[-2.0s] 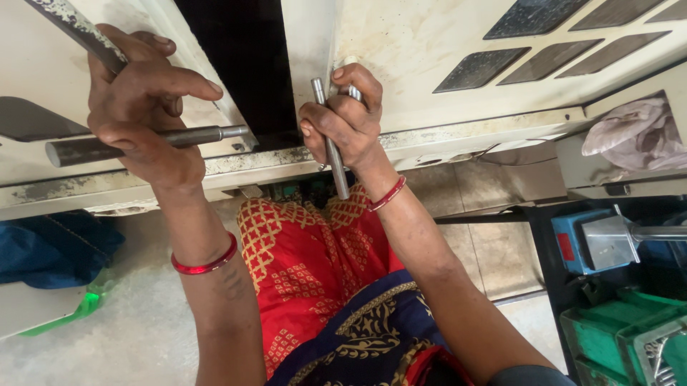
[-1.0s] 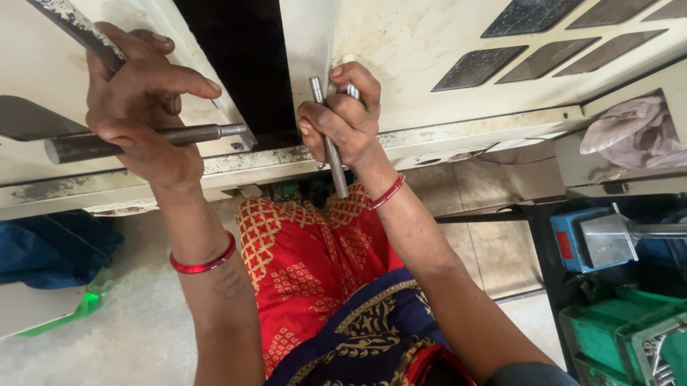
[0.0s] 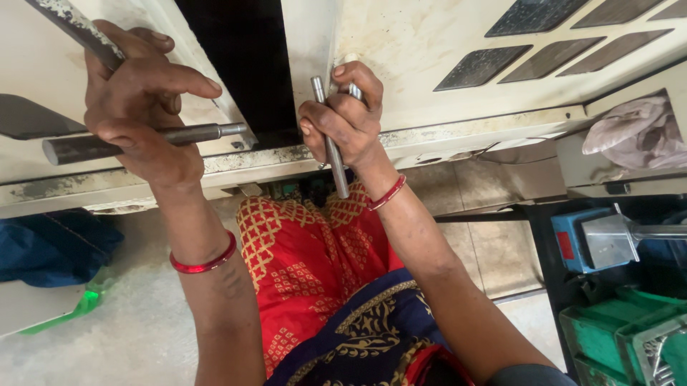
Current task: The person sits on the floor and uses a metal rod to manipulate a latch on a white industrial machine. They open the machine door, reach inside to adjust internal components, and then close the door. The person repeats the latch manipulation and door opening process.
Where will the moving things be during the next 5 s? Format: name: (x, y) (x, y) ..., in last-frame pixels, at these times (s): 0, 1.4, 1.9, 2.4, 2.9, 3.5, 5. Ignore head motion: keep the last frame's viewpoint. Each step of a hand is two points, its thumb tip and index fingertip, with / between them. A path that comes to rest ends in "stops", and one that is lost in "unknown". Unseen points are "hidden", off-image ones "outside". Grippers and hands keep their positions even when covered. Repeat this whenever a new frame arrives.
cream sliding door with small chrome handle: (457, 57) (464, 74) (464, 74) (464, 74) (464, 74) (464, 74) (471, 78)
dark stepped steel rod: (145, 139) (150, 147) (162, 148) (162, 148) (157, 145) (158, 160) (105, 163)
dark stepped steel rod: (330, 137) (281, 308) (282, 300) (280, 307) (277, 288) (289, 313) (395, 142)
left hand: (96, 152)/(205, 81) (107, 154)/(209, 103) (120, 151)/(220, 102) (123, 146)/(219, 103) (118, 143)/(211, 101) (136, 151)/(215, 115) (104, 144)/(171, 127)
right hand: (302, 113)/(302, 109) (262, 302)/(250, 318) (264, 300)/(254, 318) (262, 303)/(258, 325) (268, 304)/(256, 322) (270, 309)/(260, 323) (373, 127)/(362, 143)

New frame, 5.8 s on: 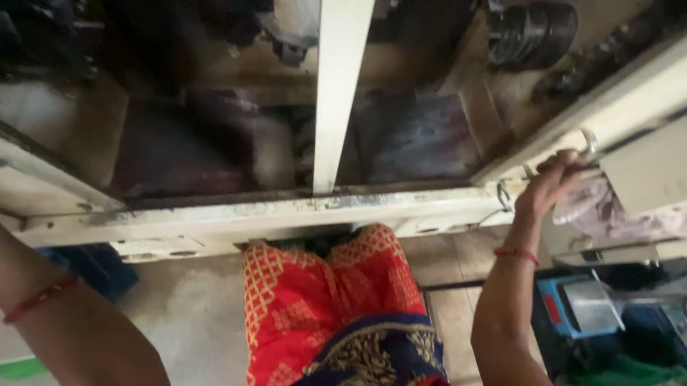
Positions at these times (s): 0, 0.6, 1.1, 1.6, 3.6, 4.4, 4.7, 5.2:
cream sliding door with long worn handle: (32, 184) outside outside outside outside outside hidden hidden
cream sliding door with small chrome handle: (606, 116) (481, 161) stops
dark stepped steel rod: (72, 176) (94, 139) (71, 69) (175, 219) (178, 204) (382, 205) (440, 174) (432, 169)
dark stepped steel rod: (569, 166) (282, 215) (281, 222) hidden hidden hidden hidden hidden
shiny machined steel rod: hidden hidden hidden (180, 209) (174, 189) (363, 194) (424, 110) (453, 70)
left hand: (12, 185)/(17, 182) (111, 133)/(105, 120) (104, 55)/(101, 60) (180, 221)/(178, 202) (179, 205)/(163, 183) (383, 209)/(359, 175) (439, 102)/(444, 116) (445, 31)/(450, 40)
right hand: (572, 154)/(558, 157) (280, 215)/(273, 202) (279, 220)/(276, 206) (232, 150)/(254, 120) (115, 80)/(128, 58) (365, 215)/(366, 198) (434, 164)/(438, 163) (429, 162)/(437, 159)

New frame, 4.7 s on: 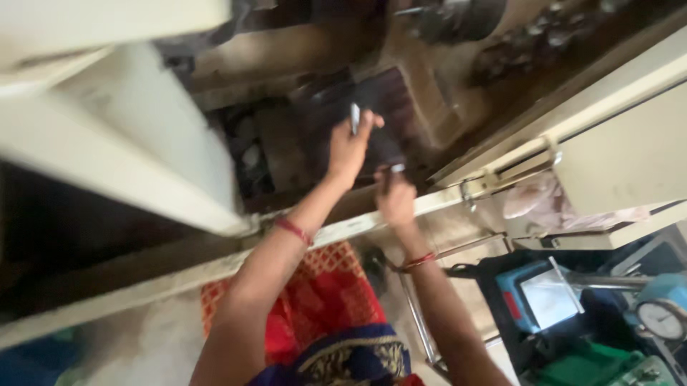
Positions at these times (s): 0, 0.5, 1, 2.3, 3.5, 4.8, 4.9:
dark stepped steel rod: (389, 180) (379, 176) (377, 162) hidden hidden hidden hidden
shiny machined steel rod: (354, 121) (391, 48) (321, 186) (330, 199) (333, 206) (331, 194) (331, 195)
shiny machined steel rod: hidden (358, 10) (325, 181) (334, 201) (336, 210) hidden hidden
left hand: (369, 110)/(379, 123) (373, 2)/(382, 11) (329, 188)/(330, 183) (329, 207)/(323, 196) (330, 213)/(327, 200) (332, 195)/(325, 188) (337, 194)/(326, 182)
right hand: (380, 171)/(384, 167) (374, 169)/(383, 162) (371, 173)/(385, 145) (493, 78)/(509, 57) (465, 67)/(475, 64) outside outside

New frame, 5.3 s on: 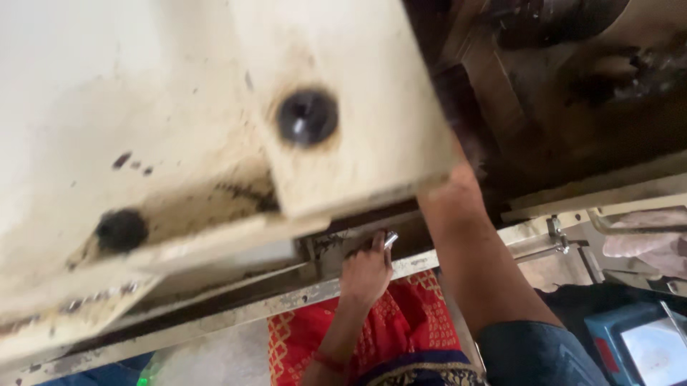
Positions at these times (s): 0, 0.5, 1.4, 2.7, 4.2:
cream sliding door with small chrome handle: (601, 196) (601, 196) (467, 282) (397, 293) (423, 288)
shiny machined steel rod: (389, 239) (388, 236) outside outside outside
shiny machined steel rod: (392, 241) (391, 237) hidden hidden outside
left hand: (386, 249)/(379, 236) (388, 246)/(379, 232) outside outside outside
right hand: (372, 12)/(377, 8) outside (395, 313)/(402, 283) (335, 304)/(332, 299) (309, 312)/(313, 303)

